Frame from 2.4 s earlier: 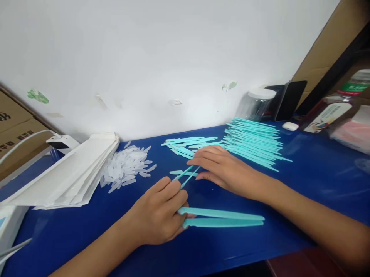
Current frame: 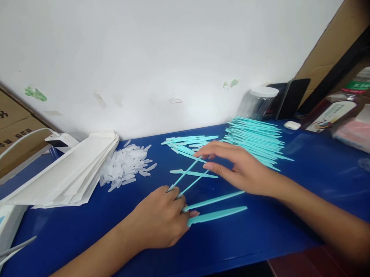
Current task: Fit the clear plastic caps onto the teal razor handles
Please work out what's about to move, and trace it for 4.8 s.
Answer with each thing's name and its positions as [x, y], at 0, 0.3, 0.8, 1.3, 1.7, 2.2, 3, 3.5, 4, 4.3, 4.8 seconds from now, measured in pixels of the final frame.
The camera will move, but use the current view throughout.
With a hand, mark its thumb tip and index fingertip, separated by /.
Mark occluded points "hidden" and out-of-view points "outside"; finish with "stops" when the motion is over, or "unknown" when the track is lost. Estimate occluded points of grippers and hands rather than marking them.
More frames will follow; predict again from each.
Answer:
teal razor handle: [184, 174] [180, 173] [182, 180] [181, 173] [181, 175] [189, 164] [253, 127] hidden hidden hidden hidden
teal razor handle: [193, 183] [190, 184] [188, 191] [193, 180] [191, 188] [193, 180] [252, 132] hidden hidden hidden hidden
teal razor handle: [214, 200] [212, 198] [215, 203] [213, 200] [209, 199] [209, 202] [179, 164] [180, 167] [185, 179] [222, 129] hidden
teal razor handle: [217, 215] [216, 214] [218, 218] [219, 215] [215, 213] [215, 220] [190, 174] [189, 177] [190, 186] [222, 139] hidden
clear plastic cap: hidden hidden hidden hidden [171, 189] [171, 191] [152, 173] [153, 172] [158, 176] hidden hidden
clear plastic cap: hidden hidden hidden hidden [179, 197] [179, 199] [159, 174] [161, 173] [166, 178] [162, 174] hidden
left hand: [195, 214]/[181, 218] [193, 214]/[181, 218] [195, 217]/[184, 221] [195, 214]/[182, 219] [193, 214]/[181, 219] [193, 218]/[179, 224] [176, 187]/[163, 198] [177, 187]/[165, 196] [182, 192]/[172, 198] [172, 180]/[157, 190] [149, 165]/[141, 171]
right hand: [207, 168]/[196, 161] [200, 185]/[194, 178] [195, 181]/[196, 180] [198, 184]/[197, 161] [200, 183]/[197, 178] [211, 172]/[208, 173] [262, 129]/[261, 129] [204, 174]/[199, 167] [199, 177]/[197, 178] [232, 141]/[228, 142] [258, 132]/[258, 131]

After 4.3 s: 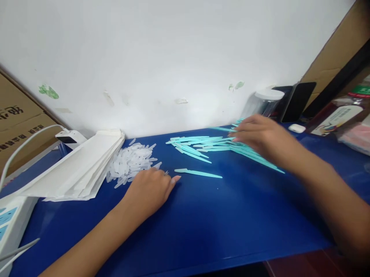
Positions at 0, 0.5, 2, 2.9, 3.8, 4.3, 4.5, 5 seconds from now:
teal razor handle: [198, 173] [198, 173] [190, 174] [195, 168] [189, 184] [192, 165] [199, 164] [209, 177]
clear plastic cap: [181, 170] [181, 170] [181, 174] hidden hidden [182, 171] [183, 170] [187, 176]
left hand: [177, 178]/[162, 188] [154, 163]/[146, 169] [180, 175]/[181, 172] [182, 172]/[181, 173] [186, 179]/[181, 185] [184, 176]/[176, 183] [182, 174]/[174, 181] [183, 176]/[180, 177]
right hand: [236, 141]/[232, 143] [262, 133]/[262, 132] [197, 174]/[199, 173] [203, 164]/[202, 177] [199, 183]/[194, 183] [205, 162]/[202, 162] [211, 145]/[205, 158] [205, 161]/[209, 162]

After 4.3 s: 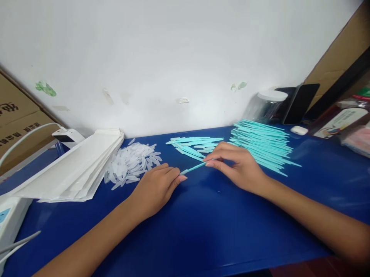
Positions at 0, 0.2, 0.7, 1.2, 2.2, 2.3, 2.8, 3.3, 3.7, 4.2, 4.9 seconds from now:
teal razor handle: [195, 167] [202, 166] [209, 179] [206, 177] [207, 170] [208, 172] [211, 175] [213, 177] [219, 183] [225, 193] [230, 204]
teal razor handle: [191, 155] [191, 155] [192, 159] [195, 165] [202, 159] [207, 164] [210, 164] [212, 172] [217, 173] [224, 183] [228, 193]
teal razor handle: hidden hidden hidden hidden [194, 151] [194, 151] [194, 152] [202, 159] [207, 165] [213, 172] [207, 179]
teal razor handle: hidden hidden hidden hidden hidden hidden hidden hidden [207, 152] [213, 156] [201, 169]
clear plastic cap: [183, 172] [184, 171] [188, 177] [186, 175] [186, 174] [187, 176] [189, 177] [191, 182] [195, 187] [200, 194] [204, 205]
clear plastic cap: hidden hidden [179, 155] [179, 166] [183, 167] [184, 169] [187, 169] [189, 175] [192, 178] [198, 184] [203, 193]
clear plastic cap: hidden hidden hidden hidden hidden hidden hidden [187, 167] [190, 170] [196, 175] [199, 182]
clear plastic cap: hidden hidden hidden hidden hidden hidden hidden hidden hidden [208, 157] [191, 175]
left hand: [185, 177]/[176, 185] [183, 176]/[175, 183] [184, 178]/[181, 179] [183, 176]/[182, 176] [185, 178]/[184, 183] [186, 180]/[189, 179] [187, 180]/[195, 172] [189, 187]/[196, 182] [192, 192]/[201, 186] [198, 199]/[205, 193] [205, 206]/[207, 201]
right hand: [208, 164]/[204, 164] [213, 147]/[206, 159] [206, 162]/[210, 163] [212, 162]/[215, 164] [216, 145]/[212, 156] [213, 145]/[212, 155] [207, 150]/[209, 154] [215, 145]/[213, 153] [210, 152]/[214, 153] [217, 157]/[221, 159] [214, 175]/[210, 170]

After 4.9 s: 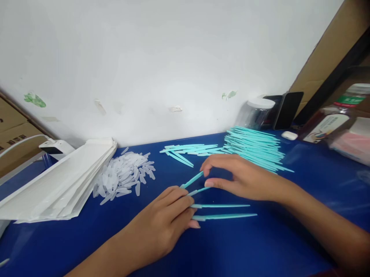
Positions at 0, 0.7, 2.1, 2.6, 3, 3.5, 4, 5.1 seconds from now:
teal razor handle: [224, 217] [212, 208] [220, 213] [209, 193] [204, 185] [196, 184] [200, 184] hidden
teal razor handle: [220, 205] [208, 200] [217, 214] [205, 192] [199, 185] [193, 182] [191, 179] hidden
teal razor handle: [198, 191] [193, 186] [201, 186] [245, 132] hidden hidden hidden hidden
teal razor handle: [193, 180] [191, 179] [196, 178] [243, 128] hidden hidden hidden hidden
clear plastic cap: [198, 219] [192, 211] [195, 219] [186, 202] [182, 195] [181, 190] [184, 191] hidden
clear plastic cap: [196, 206] [189, 202] [192, 210] [182, 195] [178, 189] [179, 184] [180, 183] hidden
clear plastic cap: [191, 194] [184, 190] [187, 196] [176, 182] [170, 177] [171, 174] [172, 175] hidden
clear plastic cap: [183, 187] [177, 184] [183, 187] [169, 175] [163, 171] [163, 169] [165, 170] hidden
left hand: [198, 221]/[200, 215] [190, 216]/[182, 222] [193, 225]/[185, 233] [181, 208]/[184, 211] [177, 200]/[178, 205] [178, 195]/[180, 195] [179, 196]/[184, 191] [144, 170]/[138, 173]
right hand: [206, 186]/[203, 181] [205, 188]/[202, 189] [212, 179]/[209, 181] [251, 130]/[250, 130] unknown

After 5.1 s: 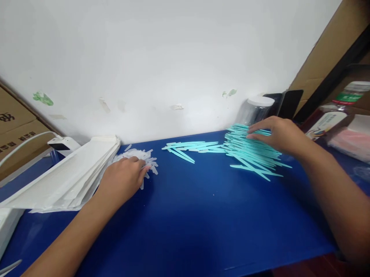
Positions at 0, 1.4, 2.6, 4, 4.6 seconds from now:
teal razor handle: hidden [172, 158] [192, 168] [210, 195] [213, 196]
teal razor handle: hidden hidden [188, 157] [208, 180] [207, 178]
teal razor handle: hidden hidden hidden [188, 173] [199, 168]
clear plastic cap: hidden [156, 159] [172, 169] [187, 193] [190, 194]
clear plastic cap: hidden hidden [177, 158] [184, 183] [186, 185]
left hand: [147, 166]/[141, 169] [153, 164]/[155, 155] [168, 172]/[171, 170] [183, 194]/[192, 190] [184, 196]/[193, 195]
right hand: [248, 136]/[248, 134] [191, 156]/[191, 159] [200, 153]/[204, 158] [193, 172]/[197, 174] [203, 154]/[205, 155]

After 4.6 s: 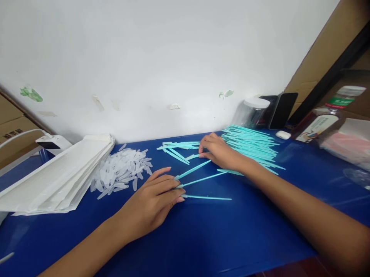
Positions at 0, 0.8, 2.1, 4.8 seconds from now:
teal razor handle: [208, 198] [212, 207] [205, 197] hidden
teal razor handle: [202, 179] [209, 189] [199, 181] hidden
teal razor handle: [194, 169] [195, 181] [212, 144] hidden
teal razor handle: [195, 156] [186, 176] [210, 137] hidden
clear plastic cap: [184, 196] [189, 204] [183, 198] hidden
clear plastic cap: [180, 186] [184, 194] [179, 188] hidden
clear plastic cap: [177, 178] [181, 185] [173, 179] hidden
clear plastic cap: [190, 158] [178, 179] [168, 172] hidden
left hand: [178, 198]/[187, 197] [182, 206]/[192, 203] [178, 198]/[185, 196] [157, 171]/[155, 173]
right hand: [199, 155]/[201, 155] [186, 176]/[190, 175] [222, 144]/[220, 143] unknown

